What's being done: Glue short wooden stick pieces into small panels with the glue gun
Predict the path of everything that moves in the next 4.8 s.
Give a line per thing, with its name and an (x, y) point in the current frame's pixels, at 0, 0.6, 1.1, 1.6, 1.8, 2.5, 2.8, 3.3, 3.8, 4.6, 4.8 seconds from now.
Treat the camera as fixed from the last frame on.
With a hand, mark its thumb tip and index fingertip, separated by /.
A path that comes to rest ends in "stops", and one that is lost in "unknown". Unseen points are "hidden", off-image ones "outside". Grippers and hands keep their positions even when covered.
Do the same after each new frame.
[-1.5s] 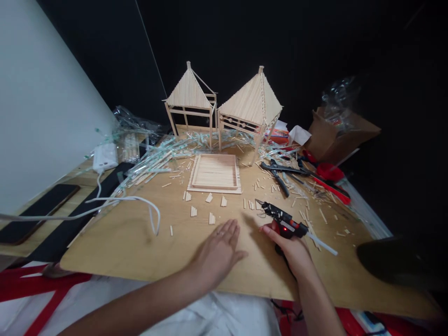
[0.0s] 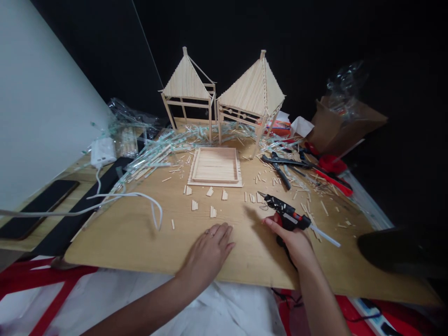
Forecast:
black and red hot glue gun: (286, 213) (285, 213) (285, 211) (285, 213) (285, 212) (286, 213) (288, 213) (272, 227) (268, 222) (268, 225) (270, 228)
short wooden stick built into a small panel: (245, 197) (245, 197) (245, 197) (245, 197) (245, 197) (244, 196) (244, 205) (242, 214) stops
left hand: (231, 246)/(233, 233) (232, 225)/(234, 228) (227, 234)/(232, 239) outside/(267, 309) (257, 312)/(282, 292) (246, 203)/(245, 195) (245, 210)/(245, 201) (243, 219)/(243, 212) stops
right hand: (268, 219)/(274, 224) (267, 219)/(273, 224) (268, 219)/(275, 226) (268, 220)/(274, 224) (268, 220)/(275, 225) (268, 219)/(272, 224) (275, 219)/(266, 222) (265, 228)/(265, 247) (260, 224)/(263, 243) (260, 227)/(265, 246) (261, 229)/(268, 250)

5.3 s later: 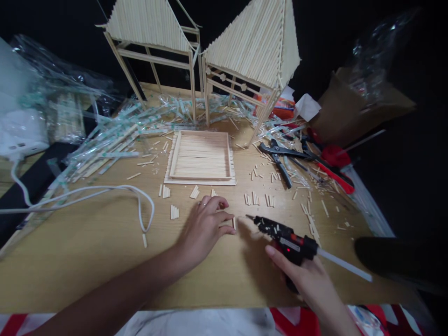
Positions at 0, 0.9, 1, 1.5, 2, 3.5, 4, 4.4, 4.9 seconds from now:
black and red hot glue gun: (286, 239) (258, 193) (256, 192) (254, 218) (248, 218) (260, 226) (264, 229) (268, 232) (273, 235)
short wooden stick piece: (246, 199) (241, 212) (240, 214) (238, 221) (236, 221) hidden hidden hidden hidden
right hand: (268, 244)/(271, 252) (251, 203)/(253, 198) (251, 203)/(254, 199) (243, 229)/(246, 221) stops

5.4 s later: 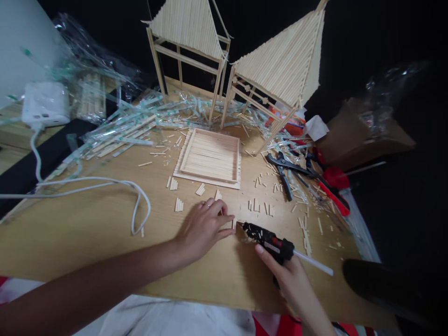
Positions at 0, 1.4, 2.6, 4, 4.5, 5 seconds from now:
black and red hot glue gun: (267, 242) (268, 241) (264, 202) (251, 224) stops
short wooden stick piece: (250, 204) (250, 204) (250, 205) (237, 225) (237, 225) hidden
left hand: (234, 231)/(235, 219) (235, 231)/(235, 219) (235, 231)/(235, 219) (233, 230)/(229, 227) stops
right hand: (259, 247)/(254, 237) (258, 246)/(253, 233) (254, 210)/(255, 204) (241, 232)/(245, 227) (242, 232)/(246, 228) (242, 231)/(244, 224)

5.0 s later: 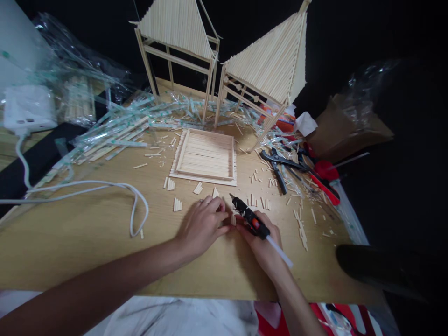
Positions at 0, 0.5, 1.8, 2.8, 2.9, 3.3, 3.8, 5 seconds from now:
black and red hot glue gun: (251, 218) (271, 240) (268, 241) (278, 217) (271, 202) (261, 198) (253, 219) (302, 222)
short wooden stick piece: hidden (249, 202) (249, 202) (249, 202) (249, 202) (248, 202) (237, 221) hidden
right hand: (241, 226)/(242, 219) (258, 245)/(258, 243) (257, 248)/(259, 258) (262, 223)/(263, 219) (259, 211)/(260, 203) (252, 206)/(254, 204) (241, 226)/(244, 220) (277, 223)/(278, 216)

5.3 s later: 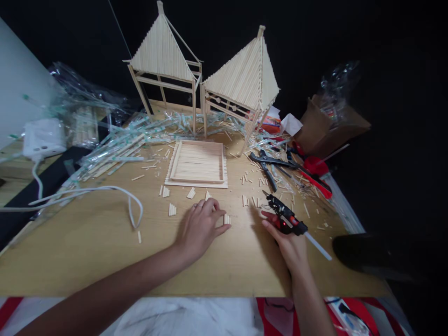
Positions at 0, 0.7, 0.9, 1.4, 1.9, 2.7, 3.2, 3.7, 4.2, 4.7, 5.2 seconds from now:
black and red hot glue gun: (284, 215) (283, 215) (283, 216) (282, 216) (282, 216) (283, 216) (284, 221) (252, 248) (249, 242) (249, 245) (251, 251)
short wooden stick built into a small panel: (227, 219) (227, 219) (227, 219) (222, 163) (224, 195) stops
short wooden stick piece: (244, 201) (244, 201) (244, 201) (244, 201) (244, 201) (243, 200) (220, 231) stops
left hand: (228, 224)/(225, 215) (228, 224)/(225, 215) (228, 224)/(225, 214) (224, 174)/(222, 161) (224, 200)/(226, 192) (247, 207)/(244, 198) (221, 235)/(223, 223) (219, 239)/(220, 225) stops
right hand: (264, 220)/(265, 213) (265, 222)/(269, 220) (267, 223)/(268, 220) (266, 222)/(265, 215) (267, 222)/(264, 215) (268, 221)/(265, 214) (270, 226)/(263, 220) (244, 255)/(240, 265) (239, 247)/(239, 262) (239, 250)/(243, 272) (241, 257)/(247, 278)

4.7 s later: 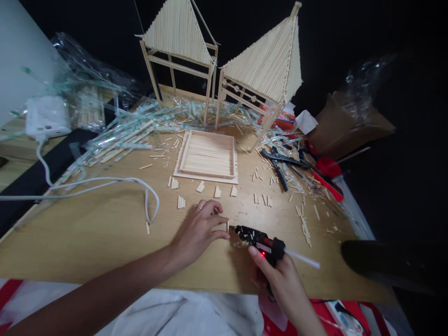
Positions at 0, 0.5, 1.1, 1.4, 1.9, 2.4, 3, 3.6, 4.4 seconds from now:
black and red hot glue gun: (261, 244) (263, 250) (261, 244) (260, 238) (283, 232) (266, 193) (248, 222) (247, 222) (264, 229)
short wooden stick piece: (255, 198) (255, 198) (255, 198) (255, 198) (255, 198) (255, 198) (234, 226) stops
right hand: (251, 249)/(254, 270) (253, 256)/(257, 277) (252, 249)/(255, 274) (250, 241)/(254, 267) (263, 236)/(264, 235) (258, 202)/(262, 197) (239, 234)/(241, 226) (237, 233)/(239, 225) (248, 234)/(249, 228)

